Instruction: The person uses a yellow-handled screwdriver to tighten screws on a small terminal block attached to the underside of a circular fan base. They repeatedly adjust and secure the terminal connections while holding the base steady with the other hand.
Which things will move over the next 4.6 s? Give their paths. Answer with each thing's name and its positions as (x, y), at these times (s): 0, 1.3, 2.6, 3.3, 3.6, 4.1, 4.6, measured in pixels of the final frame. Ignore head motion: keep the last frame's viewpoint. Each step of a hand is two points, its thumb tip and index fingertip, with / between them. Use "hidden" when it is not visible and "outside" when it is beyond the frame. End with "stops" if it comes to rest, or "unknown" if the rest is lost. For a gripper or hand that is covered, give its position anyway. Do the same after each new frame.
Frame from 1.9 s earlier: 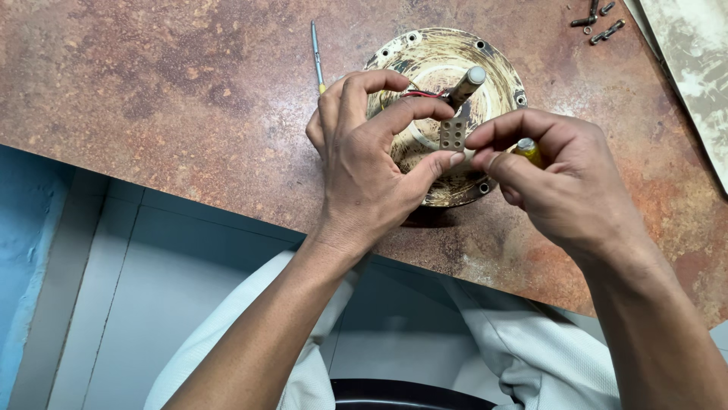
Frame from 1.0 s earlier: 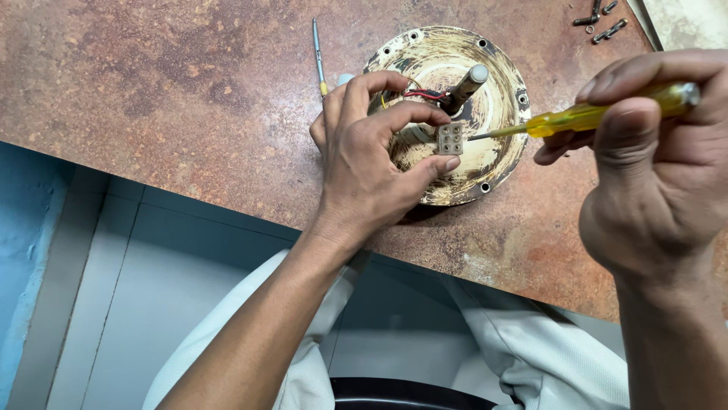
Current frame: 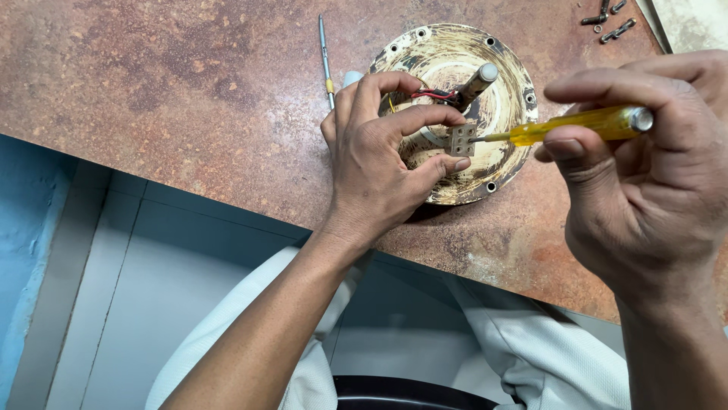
yellow-handled screwdriver: (560, 129) (554, 126) (553, 115) (552, 130) (555, 123) stops
right hand: (548, 144)/(580, 98) (552, 142)/(604, 100) (593, 126)/(630, 111) (590, 148)/(627, 145) (582, 145)/(634, 126) (599, 147)/(633, 126) (595, 152)/(626, 133)

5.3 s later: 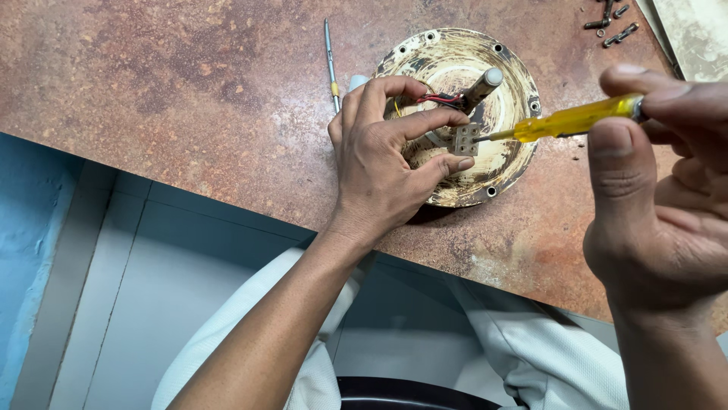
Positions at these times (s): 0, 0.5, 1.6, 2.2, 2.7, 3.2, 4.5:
right hand: (585, 149)/(632, 130) (588, 148)/(633, 130) (605, 145)/(645, 126) (606, 137)/(639, 110) (610, 143)/(644, 124) (594, 149)/(649, 133) (596, 138)/(649, 119)

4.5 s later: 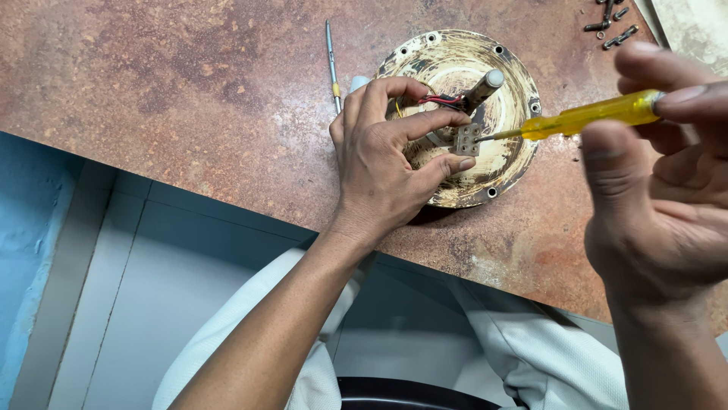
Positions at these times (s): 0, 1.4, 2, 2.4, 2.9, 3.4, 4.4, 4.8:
yellow-handled screwdriver: (570, 122) (566, 124) (567, 124) (566, 119) (569, 117) (567, 120) (610, 125) (581, 143)
right hand: (594, 138)/(645, 120) (578, 142)/(637, 121) (574, 144)/(628, 118) (580, 132)/(643, 95) (584, 143)/(634, 109) (574, 141)/(633, 101) (624, 137)/(660, 99) (542, 135)/(539, 113)

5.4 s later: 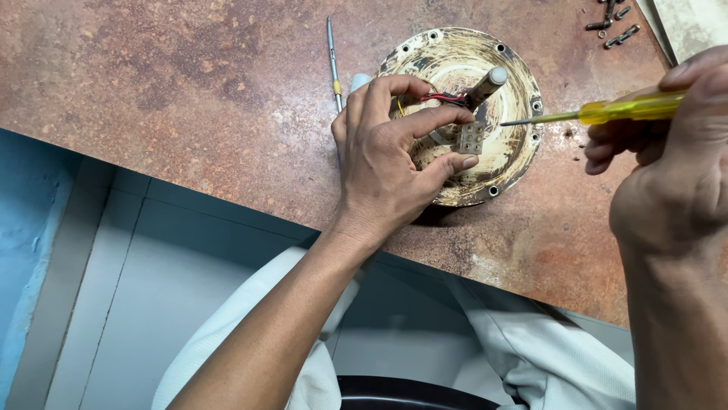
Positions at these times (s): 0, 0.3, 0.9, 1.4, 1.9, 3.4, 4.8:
yellow-handled screwdriver: (620, 110) (609, 119) (594, 125) (590, 134) (599, 108) (599, 108) (584, 129)
right hand: (712, 120)/(653, 114) (688, 103)/(647, 114) (649, 118)/(634, 113) (632, 137)/(632, 116) (677, 86)/(626, 98) (668, 93)/(623, 92) (614, 151)/(633, 107)

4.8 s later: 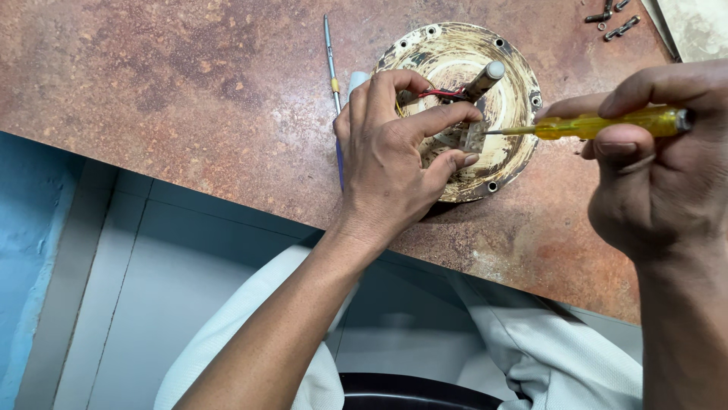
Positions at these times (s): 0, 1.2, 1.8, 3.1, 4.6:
yellow-handled screwdriver: (584, 126) (545, 148) (545, 150) (536, 153) (519, 167)
left hand: (474, 164)/(471, 119) (480, 163)/(473, 117) (471, 160)/(480, 116) (458, 139)/(470, 114) (463, 138)/(491, 102)
right hand: (615, 149)/(634, 102) (498, 146)/(490, 147) (486, 160)/(499, 122) (479, 155)/(478, 153) (472, 148)/(457, 134)

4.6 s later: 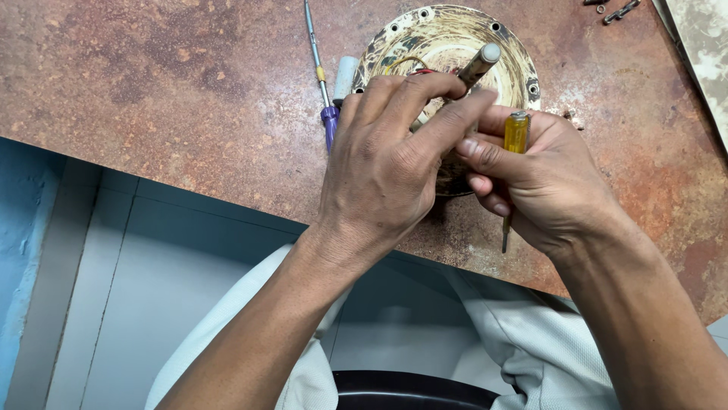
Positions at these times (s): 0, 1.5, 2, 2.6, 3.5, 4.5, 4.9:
yellow-handled screwdriver: (513, 159) (559, 142) (651, 108) (634, 107) (597, 117) (559, 138) (561, 134)
small beige terminal block: hidden (462, 103) (463, 121) (456, 122) stops
left hand: (453, 129)/(483, 91) (469, 135)/(465, 81) (455, 147)/(458, 105) (448, 143)/(453, 105) (444, 146)/(448, 115) (463, 148)/(453, 113) (464, 144)/(451, 113)
right hand: (464, 140)/(449, 125) (495, 120)/(487, 101) (598, 110)/(606, 97) (603, 119)/(604, 116) (619, 93)/(594, 105) (541, 121)/(554, 113) (546, 120)/(556, 119)

